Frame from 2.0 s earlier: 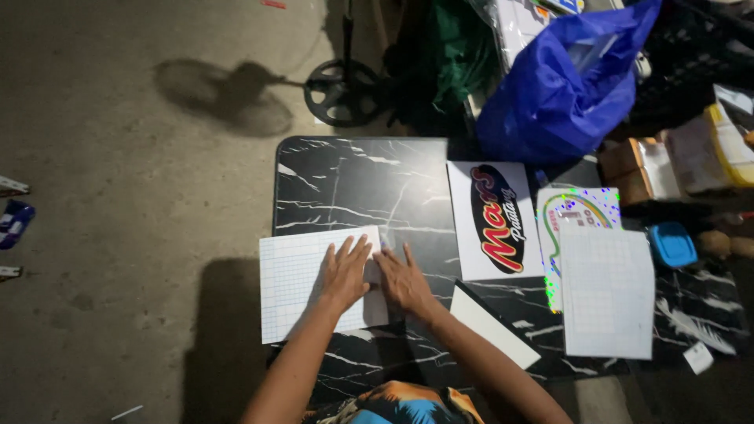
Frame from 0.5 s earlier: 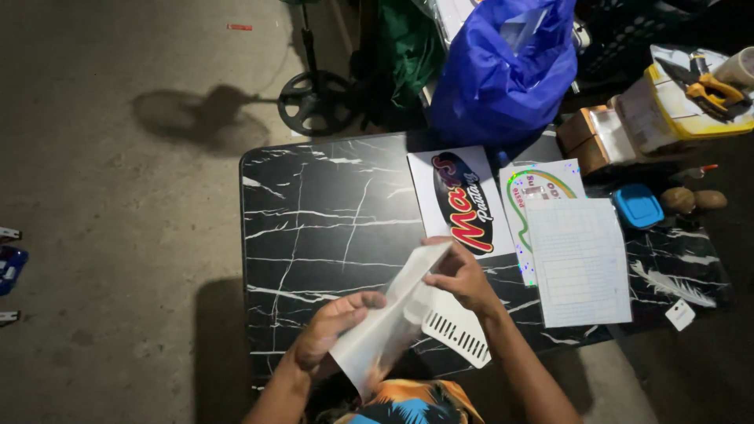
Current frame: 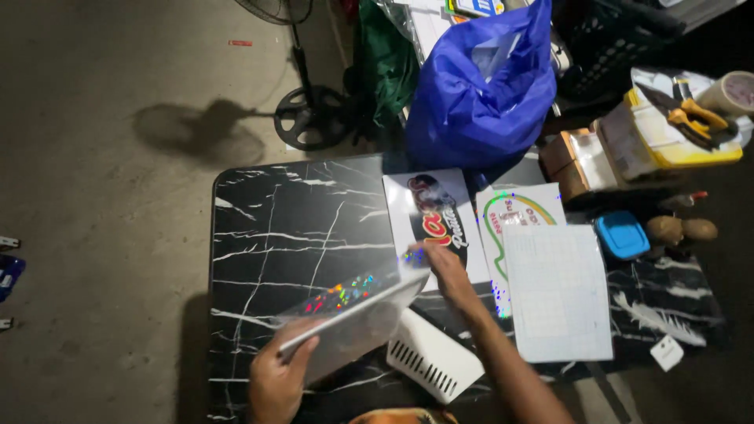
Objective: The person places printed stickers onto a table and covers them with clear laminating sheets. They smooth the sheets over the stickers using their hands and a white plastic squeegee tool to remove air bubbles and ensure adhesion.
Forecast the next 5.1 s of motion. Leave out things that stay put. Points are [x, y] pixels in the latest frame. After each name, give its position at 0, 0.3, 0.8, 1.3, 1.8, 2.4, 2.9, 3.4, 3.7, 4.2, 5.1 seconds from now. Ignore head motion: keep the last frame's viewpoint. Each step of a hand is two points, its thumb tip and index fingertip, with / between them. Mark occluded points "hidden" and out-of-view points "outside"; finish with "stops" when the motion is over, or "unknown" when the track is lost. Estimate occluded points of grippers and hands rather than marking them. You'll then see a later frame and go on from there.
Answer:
laminating sheet with grid backing paper: [353, 323] [345, 349] [335, 380] [342, 359] [320, 343] [289, 358] [265, 351] [167, 368] [170, 374] [283, 324] [338, 310]
Mars Pautang printed sticker sheet: [435, 224] [435, 224] [425, 230] [430, 223] [440, 211] [446, 209] [444, 186] [369, 249] [352, 281] [338, 229] [338, 229]
right hand: [424, 254]/[417, 252] [447, 191]/[455, 181] [446, 185]/[456, 180] [461, 173]/[463, 173] [476, 162]/[484, 159] [483, 165]/[490, 170] [492, 167]/[500, 163] [407, 184]/[410, 183] [361, 222]/[366, 223] [365, 209]/[374, 208] [375, 244]/[377, 243]

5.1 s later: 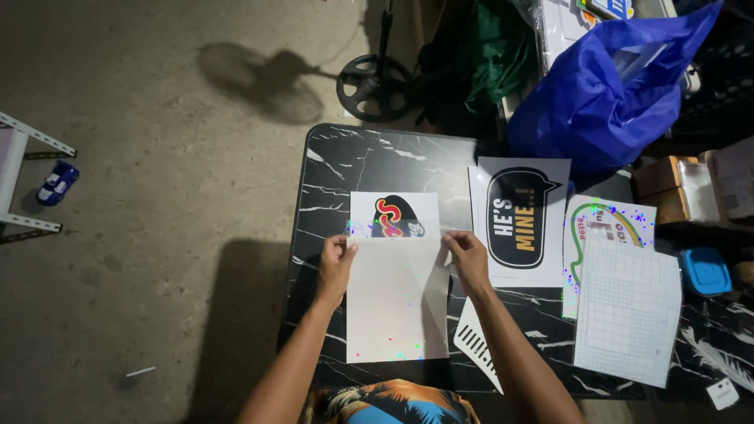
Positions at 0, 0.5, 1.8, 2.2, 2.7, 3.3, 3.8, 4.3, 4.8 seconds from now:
laminating sheet with grid backing paper: [397, 294] [397, 282] [395, 265] stops
left hand: [356, 246]/[349, 239] [352, 221]/[348, 223] [348, 202]/[344, 207] [349, 200]/[345, 207] [350, 199]/[347, 207] [351, 201]/[348, 209] [352, 201]/[347, 209] [387, 200]/[392, 192] [371, 219]/[366, 191]
right hand: [446, 238]/[446, 238] [442, 220]/[443, 224] [437, 201]/[439, 208] [437, 200]/[439, 207] [437, 199]/[438, 208] [440, 201]/[441, 213] [399, 215]/[401, 195] [397, 215]/[398, 197] [406, 217]/[400, 195]

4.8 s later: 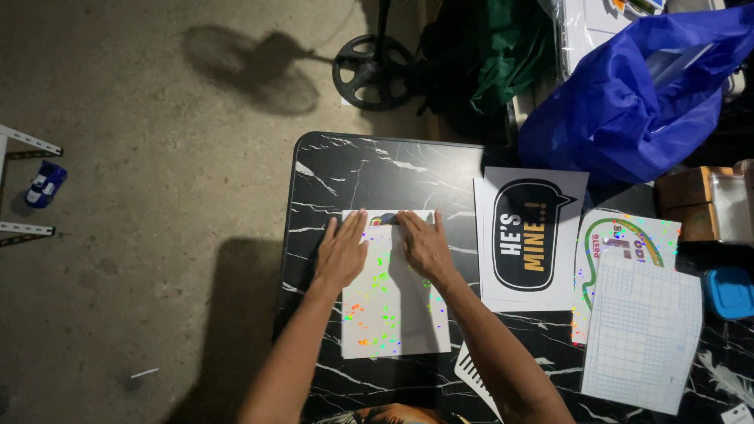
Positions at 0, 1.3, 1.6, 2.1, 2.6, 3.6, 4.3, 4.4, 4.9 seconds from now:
laminating sheet with grid backing paper: [395, 287] [393, 299] [385, 300] [375, 259] [411, 261] stops
Mars Pautang printed sticker sheet: [385, 219] [392, 231] [404, 243] [411, 315] [419, 284] stops
white slotted plastic squeegee: [470, 371] [470, 371] [470, 371] [470, 371] [507, 379] [441, 379] [416, 346] stops
left hand: [369, 242]/[363, 211] [352, 255]/[341, 253] [353, 245]/[347, 241] [408, 289]/[409, 278] [391, 359]/[390, 330] [396, 371]/[394, 340] [395, 377]/[396, 352] stops
right hand: [407, 239]/[401, 214] [431, 254]/[434, 228] [441, 263]/[453, 237] [423, 302]/[422, 302] [472, 389]/[502, 348] [446, 387]/[428, 365] [406, 355]/[400, 335] [407, 362]/[399, 339] [402, 354]/[398, 336]

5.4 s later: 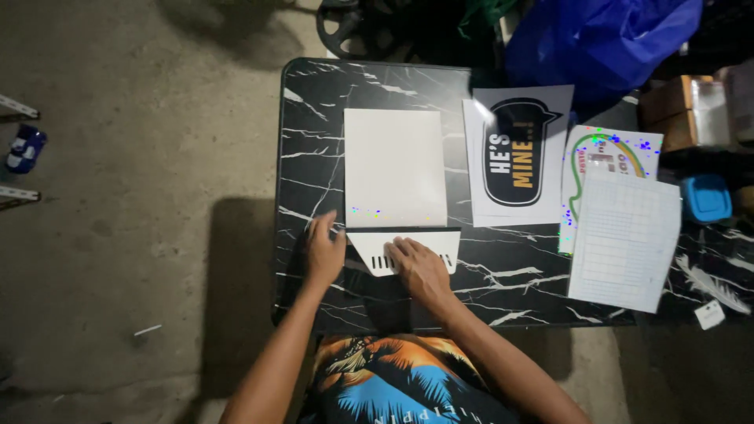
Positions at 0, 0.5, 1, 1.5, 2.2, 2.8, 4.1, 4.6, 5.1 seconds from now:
laminating sheet with grid backing paper: [395, 168] [395, 171] [417, 277] [417, 269] [413, 236] [411, 132] stops
Mars Pautang printed sticker sheet: [402, 134] [402, 134] [402, 134] [402, 134] [402, 134] [392, 203] [405, 269] [404, 267] [413, 288]
white slotted plastic squeegee: [403, 250] [410, 249] hidden hidden hidden [397, 183] [404, 237] [403, 227] [407, 206]
left hand: [340, 232]/[335, 213] [363, 201]/[354, 188] [363, 299]/[355, 285] [371, 267]/[393, 266] [396, 282]/[400, 270] [403, 300]/[390, 272] [399, 313]/[378, 307] [390, 311]/[381, 308] [405, 308]/[401, 275]
right hand: [398, 261]/[391, 245] [399, 262]/[392, 243] [408, 280]/[405, 262] [422, 285]/[420, 270] [415, 274]/[410, 267] [397, 194]/[388, 177] [394, 261]/[386, 236] [392, 245]/[386, 222] [389, 227]/[388, 203]

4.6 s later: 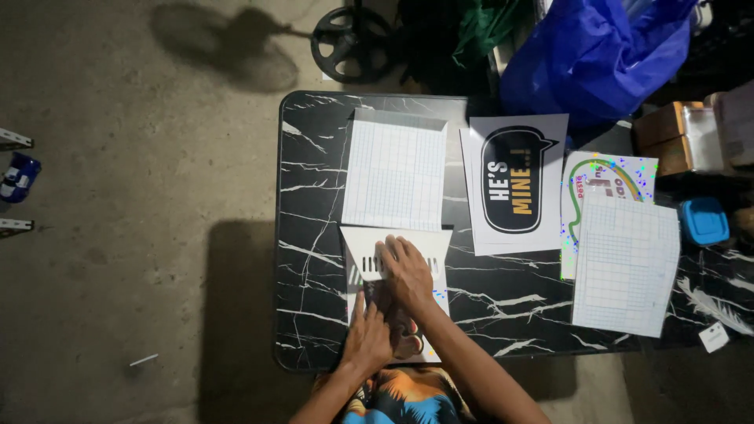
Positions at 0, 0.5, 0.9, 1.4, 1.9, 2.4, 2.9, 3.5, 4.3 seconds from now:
Mars Pautang printed sticker sheet: [397, 300] [399, 293] [396, 267] [397, 289] [394, 289] [396, 281] [397, 290] [406, 271] [390, 252]
white slotted plastic squeegee: [397, 251] [399, 222] [403, 308] [397, 256] [391, 244] [488, 177] [543, 289] [579, 295] [446, 274]
left hand: [388, 332]/[379, 328] [403, 330]/[398, 296] [395, 340]/[398, 319] [387, 340]/[384, 323] [392, 352]/[387, 341] [412, 360]/[425, 336] [428, 364]/[428, 358] [354, 325]/[376, 316] [364, 306]/[346, 263]
right hand: [388, 265]/[381, 242] [384, 247]/[382, 223] [399, 323]/[391, 302] [389, 266]/[385, 255] [386, 256]/[379, 245] [495, 202]/[491, 199] [557, 296]/[556, 284] [598, 298]/[588, 286] [447, 263]/[451, 255]

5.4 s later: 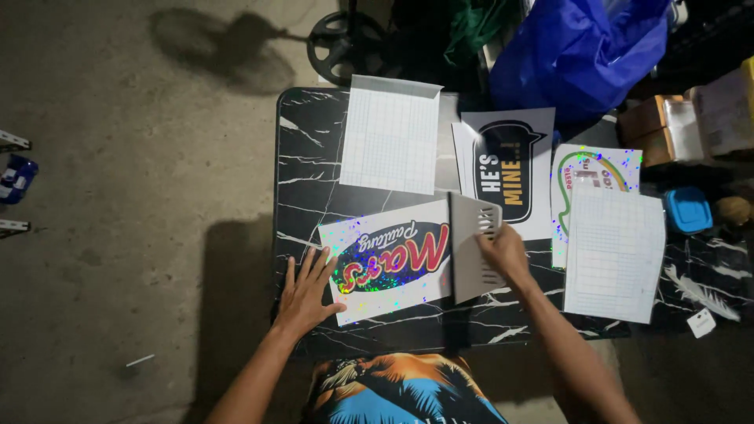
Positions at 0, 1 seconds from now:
white slotted plastic squeegee: [475, 245] [372, 275]
right hand: [476, 236]/[487, 235] [375, 263]/[383, 259]

